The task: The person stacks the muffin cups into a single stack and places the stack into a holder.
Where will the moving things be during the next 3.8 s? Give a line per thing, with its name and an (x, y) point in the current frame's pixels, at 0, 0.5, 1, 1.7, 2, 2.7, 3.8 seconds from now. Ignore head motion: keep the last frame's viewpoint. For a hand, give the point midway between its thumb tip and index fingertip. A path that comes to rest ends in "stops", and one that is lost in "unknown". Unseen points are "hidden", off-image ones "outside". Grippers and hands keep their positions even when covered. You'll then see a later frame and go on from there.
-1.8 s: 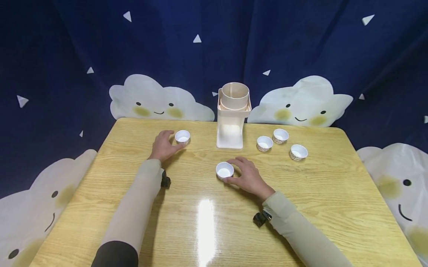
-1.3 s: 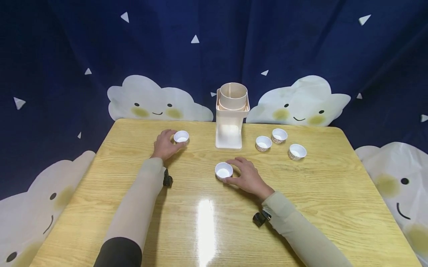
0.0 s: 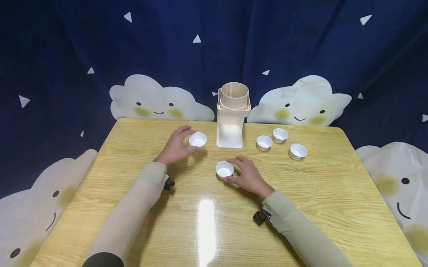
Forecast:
white paper muffin cup: (198, 140) (205, 149) (209, 155) (217, 159) (222, 161) (226, 165) (225, 167)
left hand: (200, 141) (207, 149) (211, 154) (219, 160) (223, 162) stops

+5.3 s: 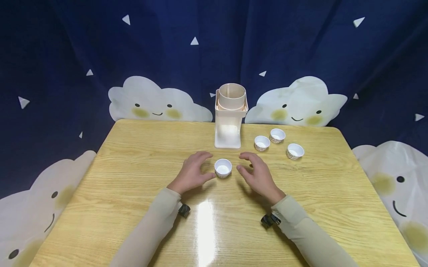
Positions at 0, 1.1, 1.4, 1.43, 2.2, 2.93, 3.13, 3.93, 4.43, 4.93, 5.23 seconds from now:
right hand: (241, 161) (248, 164) (249, 163) (249, 163) (266, 147) (267, 144) (266, 143) (264, 144) (263, 144) stops

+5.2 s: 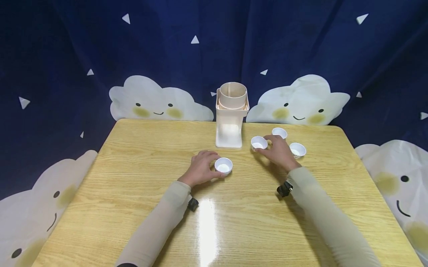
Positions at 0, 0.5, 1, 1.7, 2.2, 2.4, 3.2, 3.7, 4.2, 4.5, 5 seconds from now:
white paper muffin cup: (259, 144) (253, 149) (251, 153) (236, 157) (231, 160) (230, 160) (226, 161) (226, 163) stops
right hand: (261, 144) (257, 149) (254, 152) (239, 157) (235, 159) (233, 159) (229, 160) (229, 162) (228, 163) (229, 162) (231, 161)

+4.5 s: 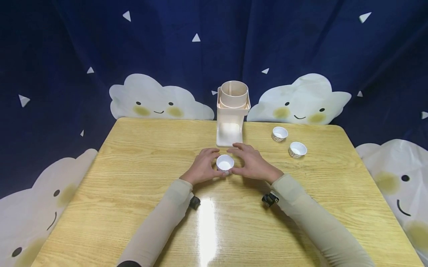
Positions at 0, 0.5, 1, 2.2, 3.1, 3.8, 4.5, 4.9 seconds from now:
right hand: (230, 161) (232, 160) (239, 158) (279, 150) (303, 147) (301, 149) stops

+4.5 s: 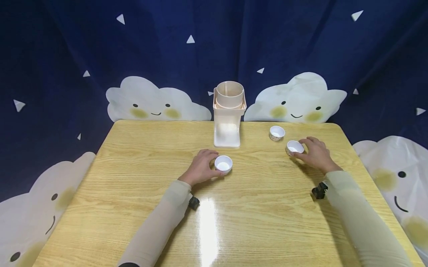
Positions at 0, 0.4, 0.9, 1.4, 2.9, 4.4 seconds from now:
white paper muffin cup: (295, 148) (294, 148) (294, 148) (291, 148) (257, 152) (233, 152)
right hand: (297, 148) (297, 149) (296, 148) (293, 148) (260, 152) (235, 153)

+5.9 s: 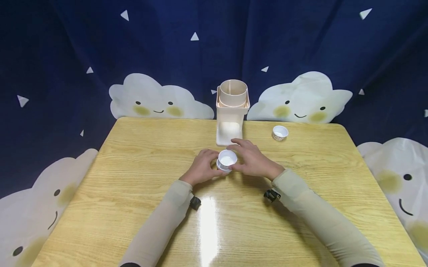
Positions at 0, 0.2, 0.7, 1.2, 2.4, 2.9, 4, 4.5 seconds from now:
right hand: (229, 158) (229, 159) (232, 157) (244, 148) (285, 132) (282, 133) stops

